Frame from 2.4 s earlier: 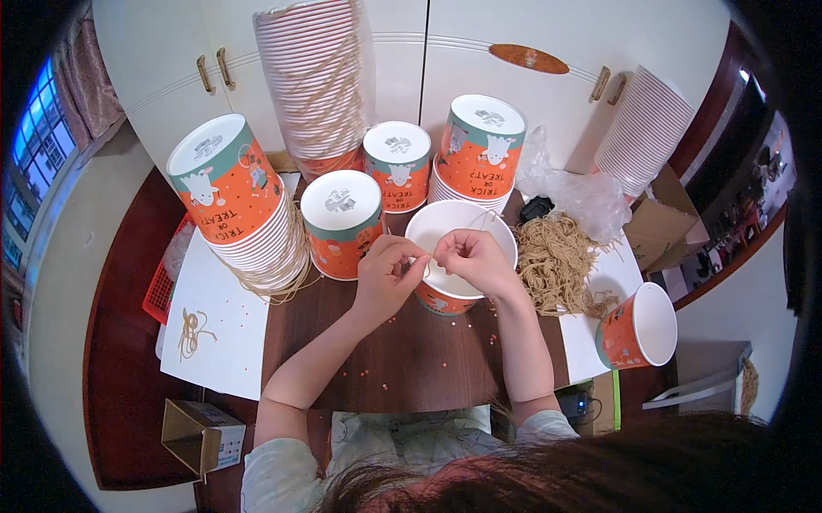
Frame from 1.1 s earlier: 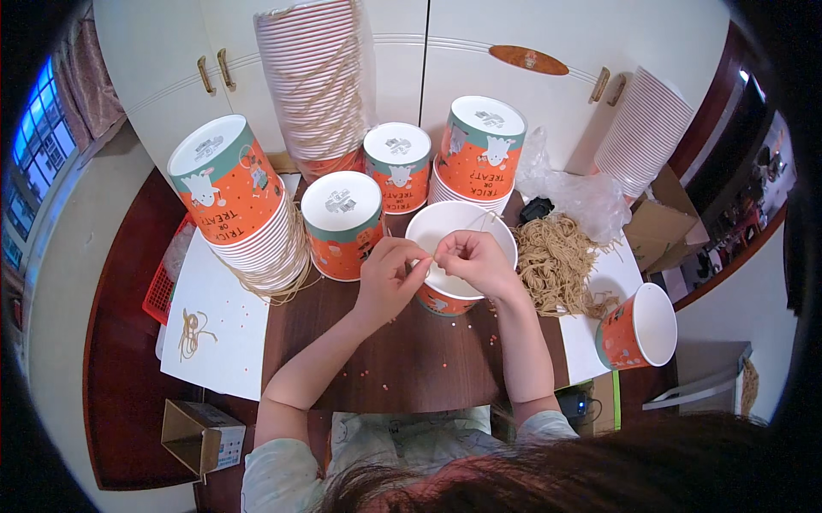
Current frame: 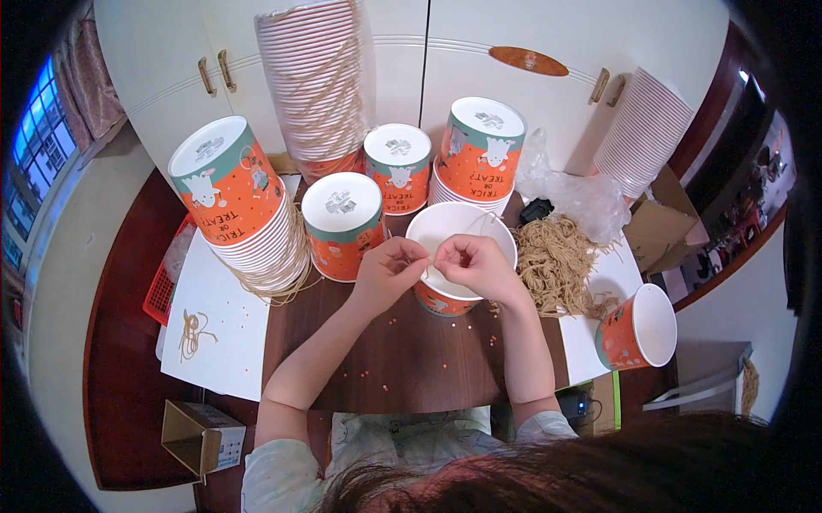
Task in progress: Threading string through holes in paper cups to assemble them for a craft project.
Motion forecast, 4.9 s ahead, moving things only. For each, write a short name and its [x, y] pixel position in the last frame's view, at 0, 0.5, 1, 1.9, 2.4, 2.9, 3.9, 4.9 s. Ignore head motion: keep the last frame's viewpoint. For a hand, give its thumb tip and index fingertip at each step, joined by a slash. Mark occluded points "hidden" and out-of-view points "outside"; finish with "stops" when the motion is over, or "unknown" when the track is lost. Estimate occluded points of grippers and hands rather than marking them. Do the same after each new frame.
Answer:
orange trick-or-treat paper cup: [460, 258] [460, 258] [460, 258] [460, 258] [460, 258] [460, 258] [451, 286] [444, 267]
piece of tan twine: [433, 263] [436, 258] [431, 264] [422, 283] [420, 322] [408, 310] [413, 339] [400, 344]
left hand: [423, 263]/[423, 255] [428, 265]/[429, 247] [432, 274]/[427, 270] [402, 274]/[402, 267] [413, 335]/[419, 334] [402, 323]/[406, 321] [401, 309]/[408, 315] [388, 262]/[378, 269]
right hand: [439, 266]/[438, 265] [440, 253]/[441, 245] [437, 265]/[434, 261] [431, 303]/[434, 290] [427, 371]/[424, 370] [430, 346]/[420, 330] [431, 375]/[427, 369] [436, 389]/[415, 379]

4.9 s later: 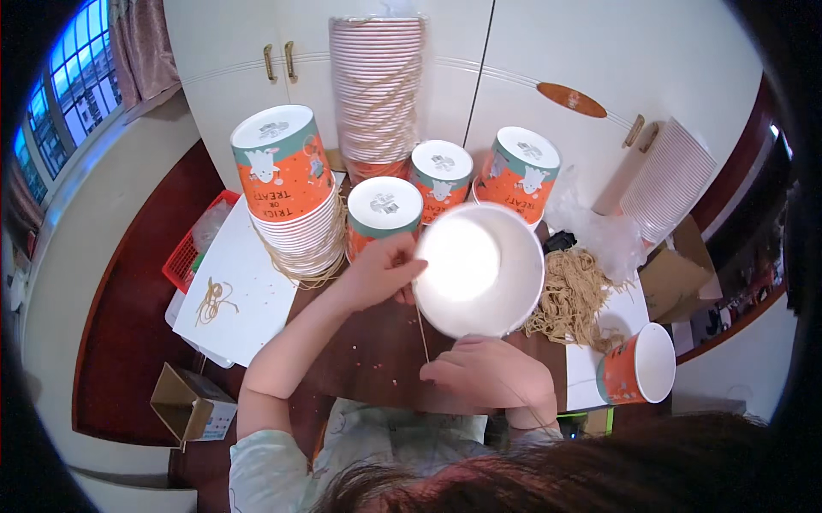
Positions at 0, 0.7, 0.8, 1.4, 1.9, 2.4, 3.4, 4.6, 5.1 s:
orange trick-or-treat paper cup: [475, 271] [283, 124] [281, 125] [281, 150] [283, 158] stops
orange trick-or-treat paper cup: [383, 221] [383, 221] [383, 221] [383, 221] [393, 214] [434, 253] [473, 247] [442, 339] [431, 340]
piece of tan twine: [423, 336] [285, 211] [286, 212] hidden hidden hidden hidden hidden hidden
left hand: [424, 261]/[413, 266] [234, 170]/[231, 162] [235, 174]/[233, 166] [295, 179]/[229, 152] [298, 201]/[245, 169] [385, 238]/[376, 202] [413, 239]/[407, 231] [449, 286]/[447, 284] [450, 287]/[440, 287]
right hand: [448, 383]/[431, 370] [304, 244]/[298, 232] [305, 247]/[298, 235] [352, 276]/[341, 245] [415, 229]/[423, 218] [496, 257]/[486, 254] [508, 265]/[491, 256] [482, 299]/[461, 279] [466, 321]/[447, 295]

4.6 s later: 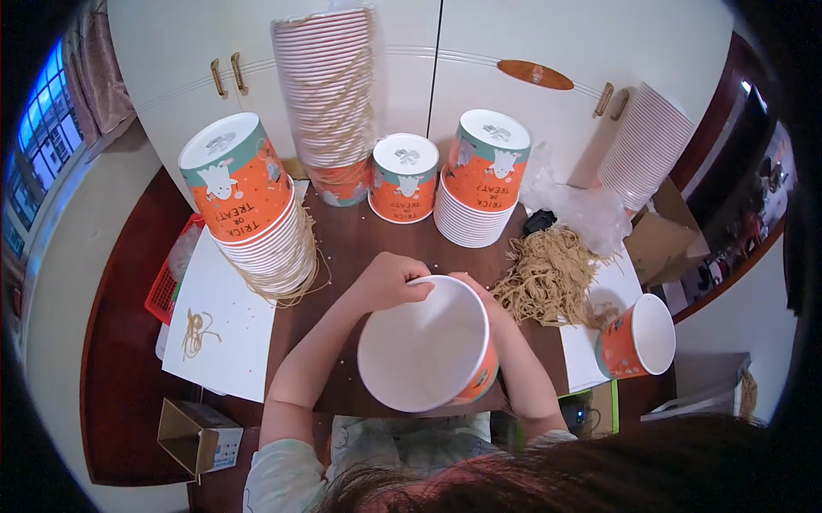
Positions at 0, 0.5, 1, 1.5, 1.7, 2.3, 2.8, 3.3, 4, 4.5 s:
orange trick-or-treat paper cup: [429, 344] [418, 346] [416, 342] [440, 317] [445, 311] [461, 315] stops
piece of tan twine: hidden hidden hidden hidden [500, 270] [440, 258] [434, 264] [429, 217] [411, 248] [416, 246]
left hand: [428, 288]/[426, 285] [430, 289]/[419, 289] [417, 287]/[408, 285] [395, 281]/[392, 274] [396, 286]/[400, 266] [409, 262]/[410, 252] [426, 264]/[428, 260] [317, 199]/[322, 199] [401, 248]/[400, 241] [399, 236]/[409, 242]
right hand: [465, 295]/[441, 277] [452, 321]/[429, 295] [452, 290]/[439, 283] [506, 280]/[513, 279] [500, 271]/[506, 270] [441, 264]/[440, 259] [439, 272]/[439, 265] [543, 243]/[543, 250] [412, 250]/[402, 235] [429, 248]/[426, 247]

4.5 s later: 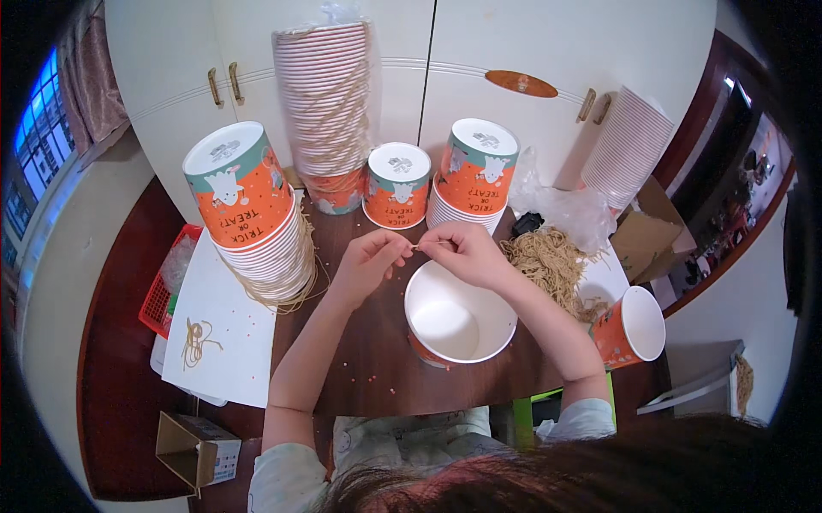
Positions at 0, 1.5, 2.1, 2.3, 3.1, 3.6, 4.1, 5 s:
piece of tan twine: [415, 248] [414, 286] [415, 286] [415, 285] [409, 290] [422, 279] [410, 283] [409, 277]
left hand: [399, 239]/[408, 245] [408, 297]/[409, 289] [405, 296]/[406, 289] [404, 294]/[404, 290] [402, 273]/[404, 266] [416, 284]/[418, 282] [407, 271]/[407, 267] [395, 279]/[395, 267]
right hand: [427, 249]/[425, 248] [419, 292]/[421, 290] [419, 293]/[422, 291] [417, 294]/[421, 293] [438, 282]/[434, 275] [434, 283]/[429, 278] [415, 301]/[417, 296] [419, 283]/[425, 281]

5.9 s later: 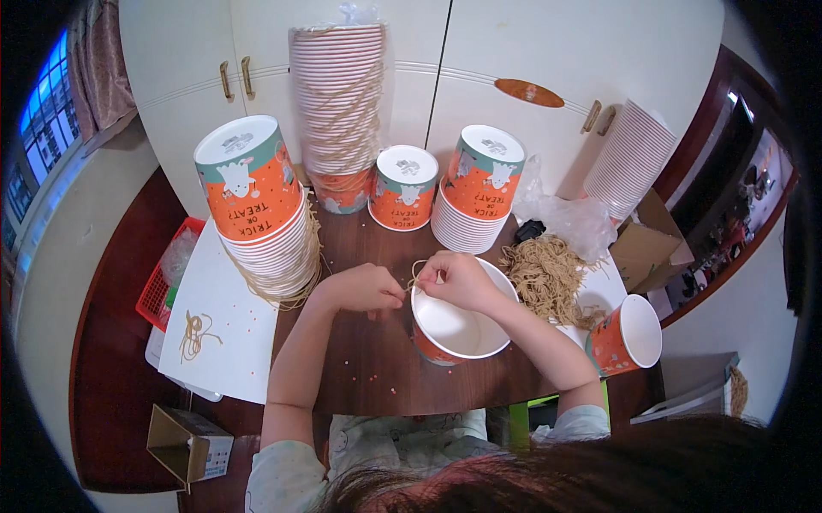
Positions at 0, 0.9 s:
left hand: [396, 309]/[397, 309] [411, 277]/[409, 269]

